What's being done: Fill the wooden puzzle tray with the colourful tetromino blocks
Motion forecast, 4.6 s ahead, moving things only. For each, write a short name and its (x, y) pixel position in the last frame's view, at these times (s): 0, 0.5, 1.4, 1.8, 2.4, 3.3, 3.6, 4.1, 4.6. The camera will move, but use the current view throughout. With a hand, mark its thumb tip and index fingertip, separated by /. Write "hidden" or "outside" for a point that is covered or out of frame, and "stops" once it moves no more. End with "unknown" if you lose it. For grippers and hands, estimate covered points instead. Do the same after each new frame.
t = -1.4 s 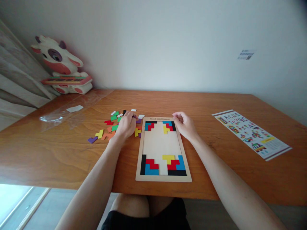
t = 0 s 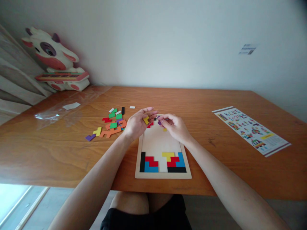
purple puzzle block: (160, 123) (160, 122) (159, 121) (149, 110) (152, 120) (153, 120) (152, 121) stops
yellow T-shaped block: (146, 119) (157, 116) (159, 114) (160, 117) (156, 140) (155, 151) (153, 154) stops
left hand: (149, 116)/(153, 110) (158, 115)/(161, 110) (159, 121)/(158, 118) (150, 112)/(147, 109) (152, 121)/(153, 119) stops
right hand: (159, 120)/(158, 120) (157, 121)/(156, 123) (161, 118)/(161, 118) (159, 122)/(163, 122) (155, 141)/(154, 138) (156, 157)/(153, 151) (153, 161)/(150, 154) (153, 161)/(150, 153) (153, 155)/(151, 151)

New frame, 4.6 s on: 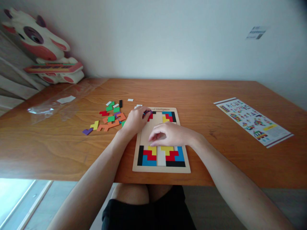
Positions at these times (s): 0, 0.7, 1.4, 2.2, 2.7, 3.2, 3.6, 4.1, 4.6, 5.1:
purple puzzle block: (149, 112) (148, 112) (134, 109) (127, 111) (122, 112) stops
yellow T-shaped block: (167, 149) (167, 149) (167, 149) (165, 149) (166, 141) (166, 140) (166, 140) (167, 136) (167, 133) hidden
red Z-shaped block: (172, 156) (172, 156) (172, 156) (172, 156) (172, 156) (172, 154) (169, 147) (171, 140) (173, 133) (176, 134)
left hand: (149, 112)/(151, 112) (149, 112)/(151, 112) (138, 108)/(139, 108) (138, 108)/(138, 103) (157, 121)/(159, 118) (159, 123)/(162, 122) (162, 125)/(166, 124) (168, 137)/(168, 136) (169, 136)/(168, 134) (173, 139)/(174, 138)
right hand: (152, 148)/(150, 144) (152, 147)/(150, 144) (152, 138)/(153, 137) (162, 153)/(166, 143) (167, 157)/(166, 140) (167, 156)/(168, 140) (168, 152)/(173, 141) (174, 143)/(172, 140) (171, 138)/(172, 133) (175, 139)/(174, 133)

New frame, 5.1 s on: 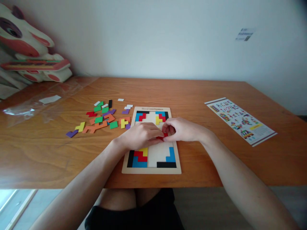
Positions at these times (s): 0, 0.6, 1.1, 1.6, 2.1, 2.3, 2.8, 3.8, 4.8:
red Z-shaped block: (165, 135) (159, 132) (160, 129) (161, 147) (164, 157) stops
left hand: (162, 140)/(163, 140) (162, 125)/(158, 127) (161, 132)/(156, 129) (158, 122)/(153, 125) (153, 124)/(149, 126) (154, 125)/(150, 127) (148, 119)/(149, 119) (152, 123)/(153, 124) (151, 122)/(152, 123)
right hand: (164, 141)/(164, 135) (158, 133)/(161, 132) (162, 133)/(159, 129) (161, 143)/(159, 142) (163, 155)/(162, 154) (161, 156)/(162, 154) (154, 131)/(156, 127) (153, 138)/(155, 132) (155, 138)/(155, 133)

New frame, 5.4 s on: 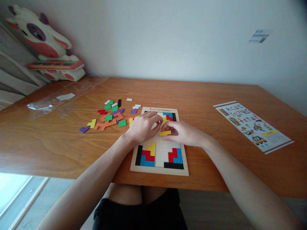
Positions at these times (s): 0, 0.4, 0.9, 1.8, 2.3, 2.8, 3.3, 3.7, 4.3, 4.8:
yellow T-shaped block: (165, 133) (165, 133) (167, 131) (166, 149) (167, 150) (167, 153) (167, 155) (168, 152) stops
right hand: (163, 138)/(161, 132) (163, 138)/(162, 133) (162, 137)/(162, 135) (161, 150)/(161, 146) (162, 149)/(160, 147) (162, 153)/(158, 148) (161, 153)/(161, 151) (161, 149)/(162, 148) (164, 145)/(168, 147) (162, 145)/(169, 147)

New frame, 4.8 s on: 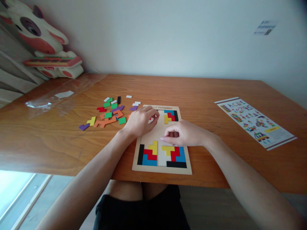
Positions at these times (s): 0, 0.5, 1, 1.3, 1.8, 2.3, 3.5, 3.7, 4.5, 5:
yellow T-shaped block: (167, 119) (167, 119) (167, 119) (169, 118) hidden hidden (165, 122) (164, 121) (160, 122) (159, 123)
left hand: (156, 117)/(157, 118) (152, 113)/(153, 113) (155, 115)/(157, 114) (164, 123)/(169, 121) (165, 126)/(174, 122) (167, 127)/(172, 122) (164, 126)/(169, 123) (162, 126)/(167, 126) (161, 124)/(167, 117) (165, 124)/(169, 120)
right hand: (162, 142)/(169, 144) (177, 105)/(176, 110) (179, 106)/(178, 108) (177, 109)/(176, 110) (176, 112)/(170, 110) (179, 114)/(169, 112) (171, 121)/(170, 118) (170, 120)/(167, 115) (171, 118)/(166, 113) (169, 118)/(167, 114)

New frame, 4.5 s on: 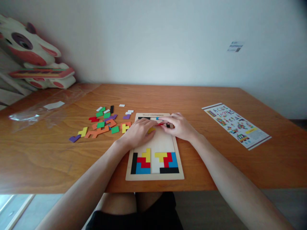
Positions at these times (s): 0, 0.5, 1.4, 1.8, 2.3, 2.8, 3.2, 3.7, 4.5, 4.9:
yellow T-shaped block: (152, 130) (151, 131) (151, 131) (151, 131) (151, 131) (151, 129) (152, 130) (155, 130) (159, 126) (160, 126)
left hand: (153, 131)/(159, 125) (157, 131)/(161, 127) (157, 131)/(161, 125) (157, 131)/(160, 126) (154, 129)/(156, 126) (155, 131)/(155, 126) (150, 135)/(154, 128) (152, 135)/(157, 129) (158, 135)/(160, 130) (158, 135)/(161, 129)
right hand: (163, 125)/(158, 120) (161, 125)/(159, 121) (161, 123)/(157, 120) (161, 123)/(157, 120) (161, 124)/(155, 121) (162, 124)/(157, 116) (167, 118)/(161, 114) stops

